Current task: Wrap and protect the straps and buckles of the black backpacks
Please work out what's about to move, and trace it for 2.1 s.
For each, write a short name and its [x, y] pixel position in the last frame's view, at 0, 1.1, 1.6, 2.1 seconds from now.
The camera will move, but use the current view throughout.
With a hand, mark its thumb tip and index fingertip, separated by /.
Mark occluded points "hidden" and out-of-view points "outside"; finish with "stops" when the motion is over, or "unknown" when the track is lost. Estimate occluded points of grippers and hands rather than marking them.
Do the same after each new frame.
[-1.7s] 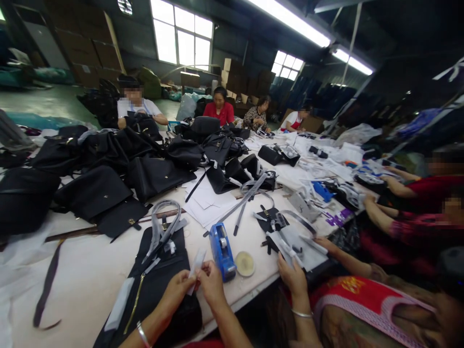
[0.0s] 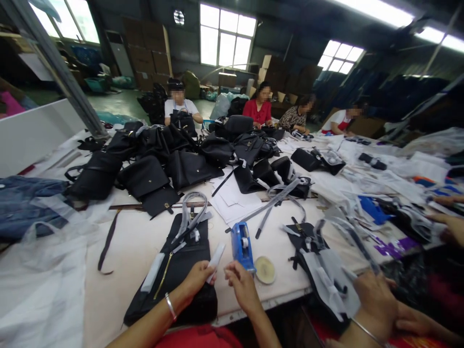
backpack strap wrapped in white paper: [215, 262] [222, 258] [214, 255] [207, 252]
right hand: [231, 273]/[227, 274] [222, 269]/[227, 249] unknown

